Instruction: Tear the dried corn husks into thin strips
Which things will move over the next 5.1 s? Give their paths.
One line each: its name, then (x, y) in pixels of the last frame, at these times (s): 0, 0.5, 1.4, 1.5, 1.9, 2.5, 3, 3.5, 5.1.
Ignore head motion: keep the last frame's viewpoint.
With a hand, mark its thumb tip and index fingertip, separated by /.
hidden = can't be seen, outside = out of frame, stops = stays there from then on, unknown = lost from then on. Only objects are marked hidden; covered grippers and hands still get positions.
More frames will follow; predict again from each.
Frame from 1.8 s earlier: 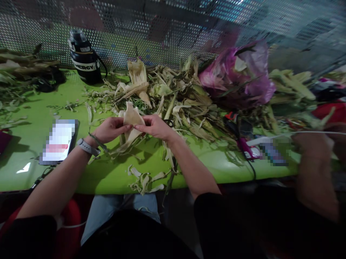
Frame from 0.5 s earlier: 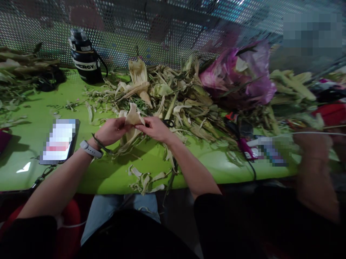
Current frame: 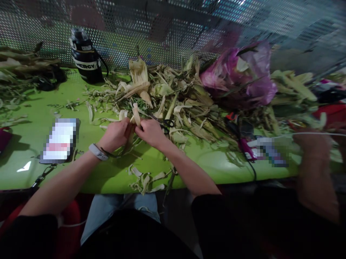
pale dried corn husk: (136, 119) (138, 118) (212, 94) (222, 91) (145, 119) (134, 118) (136, 127) (134, 126) (135, 121)
left hand: (130, 127)/(129, 128) (128, 128)/(129, 129) (101, 104)/(102, 108) (109, 105)/(109, 111) (133, 125)/(124, 124) (138, 125)/(140, 129) (136, 129)/(134, 131) (135, 132)/(136, 131) (132, 128)/(129, 132)

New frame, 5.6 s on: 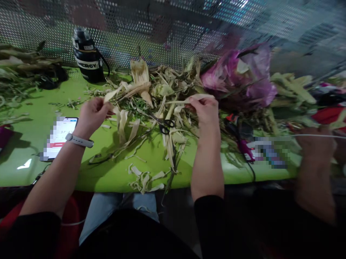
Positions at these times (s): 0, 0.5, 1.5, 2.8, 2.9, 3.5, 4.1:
pale dried corn husk: (196, 99) (145, 129) (163, 131) (149, 123) (145, 124) (141, 131) (137, 138)
left hand: (112, 106)/(111, 109) (138, 135)/(137, 131) (132, 123)/(128, 126) (142, 143)/(139, 146) (139, 129)/(136, 135) (137, 128)/(136, 133) (132, 134)/(134, 136)
right hand: (187, 96)/(185, 99) (135, 136)/(142, 131) (153, 135)/(154, 132) (142, 113)/(149, 117) (138, 120)/(146, 123) (136, 131)/(139, 131) (136, 135)/(143, 137)

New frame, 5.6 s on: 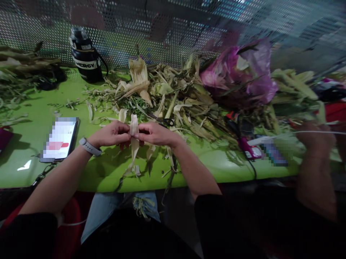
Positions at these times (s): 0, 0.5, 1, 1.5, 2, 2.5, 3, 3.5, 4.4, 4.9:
pale dried corn husk: (135, 137) (132, 137) (260, 124) (151, 144) (150, 154) stops
broad dried corn husk: (123, 117) (123, 117) (123, 117) (123, 117) (118, 109) (132, 117) (135, 115) (135, 118) (134, 123) (134, 121)
left hand: (131, 140)/(130, 144) (132, 140)/(126, 145) (103, 117)/(97, 123) (130, 122)/(118, 129) (116, 114)/(114, 117) (126, 119)/(125, 105) (134, 122)/(131, 123) (135, 126)/(136, 125) (134, 132)/(134, 132) (128, 132)/(130, 132)
right hand: (133, 137)/(132, 139) (137, 140)/(138, 140) (170, 129)/(172, 129) (149, 142)/(155, 141) (138, 120)/(145, 123) (133, 118)/(136, 121) (135, 120)/(138, 121) (135, 127)/(134, 127) (137, 130)/(134, 131) (135, 130)/(139, 133)

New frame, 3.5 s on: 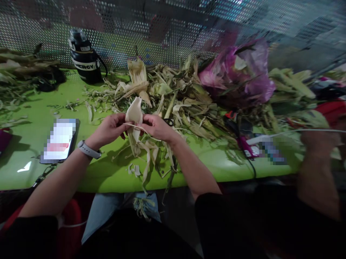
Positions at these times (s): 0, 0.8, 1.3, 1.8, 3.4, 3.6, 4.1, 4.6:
pale dried corn husk: (149, 155) (149, 155) (149, 155) (149, 155) (149, 155) (149, 155) (154, 145) (139, 137)
broad dried corn husk: (134, 119) (133, 123) (134, 122) hidden (79, 111) (105, 119) (126, 122) (132, 133)
left hand: (135, 126)/(135, 126) (134, 132)/(133, 132) (128, 133)/(130, 132) unknown
right hand: (134, 127)/(133, 127) (136, 131)/(134, 132) (135, 131)/(139, 134) (169, 103)/(172, 107) (149, 138)/(152, 141) (143, 136)/(151, 137) (145, 125)/(147, 126) (135, 118)/(141, 120)

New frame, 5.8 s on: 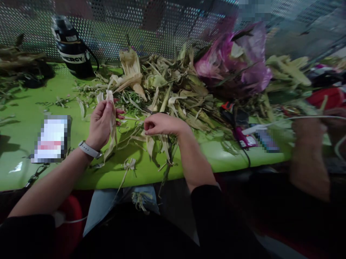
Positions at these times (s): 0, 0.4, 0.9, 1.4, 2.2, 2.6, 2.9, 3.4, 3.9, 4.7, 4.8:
pale dried corn husk: (112, 126) (113, 125) (116, 121) (78, 104) (82, 108) (91, 111) (102, 114) (103, 131) (105, 142) (98, 142) (97, 143)
narrow corn husk strip: (149, 137) (144, 111) (142, 111) (140, 113) hidden hidden hidden hidden hidden hidden hidden
curled corn husk piece: (101, 99) (101, 99) (101, 99) (101, 99) (100, 109) (103, 98) (117, 103) (132, 107) (119, 113) (121, 126) (120, 126)
left hand: (113, 100)/(117, 103) (114, 102)/(118, 102) (119, 105)/(123, 105) (75, 82)/(85, 79) (77, 86)/(84, 92) (90, 93)/(93, 95) (106, 98)/(108, 101) (113, 108)/(115, 104) (123, 113)/(121, 116) (125, 120)/(116, 120) (125, 120)/(116, 120)
right hand: (147, 135)/(147, 133) (147, 111)/(140, 104) (140, 100)/(142, 101) (137, 104)/(140, 106) (101, 113)/(105, 111) (112, 101)/(111, 99) (120, 114)/(122, 107) (130, 103)/(129, 106) (119, 122)/(119, 117) (121, 119)/(127, 120) (121, 120)/(128, 119)

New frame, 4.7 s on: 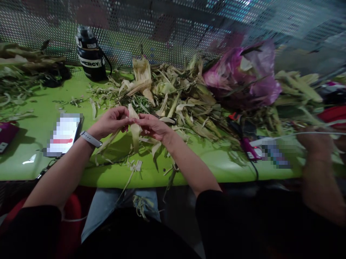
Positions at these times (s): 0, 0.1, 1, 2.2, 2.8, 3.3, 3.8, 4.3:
pale dried corn husk: (109, 140) (109, 141) (105, 145) (107, 147) (97, 146) hidden hidden hidden
curled corn husk piece: (135, 126) (134, 126) (133, 123) (134, 120) (126, 122) (131, 116) (132, 132) hidden
left hand: (137, 121)/(128, 120) (137, 121)/(128, 121) (137, 124)/(133, 129) (136, 125)/(132, 129) (131, 123)/(128, 129) (133, 129)/(134, 128) (131, 119)/(136, 113) unknown
right hand: (133, 120)/(138, 121) (133, 121)/(139, 121) (132, 127)/(137, 127) (140, 122)/(137, 122) (177, 101)/(180, 97) (135, 122)/(131, 115) (155, 101)/(148, 104) (135, 113)/(137, 114)

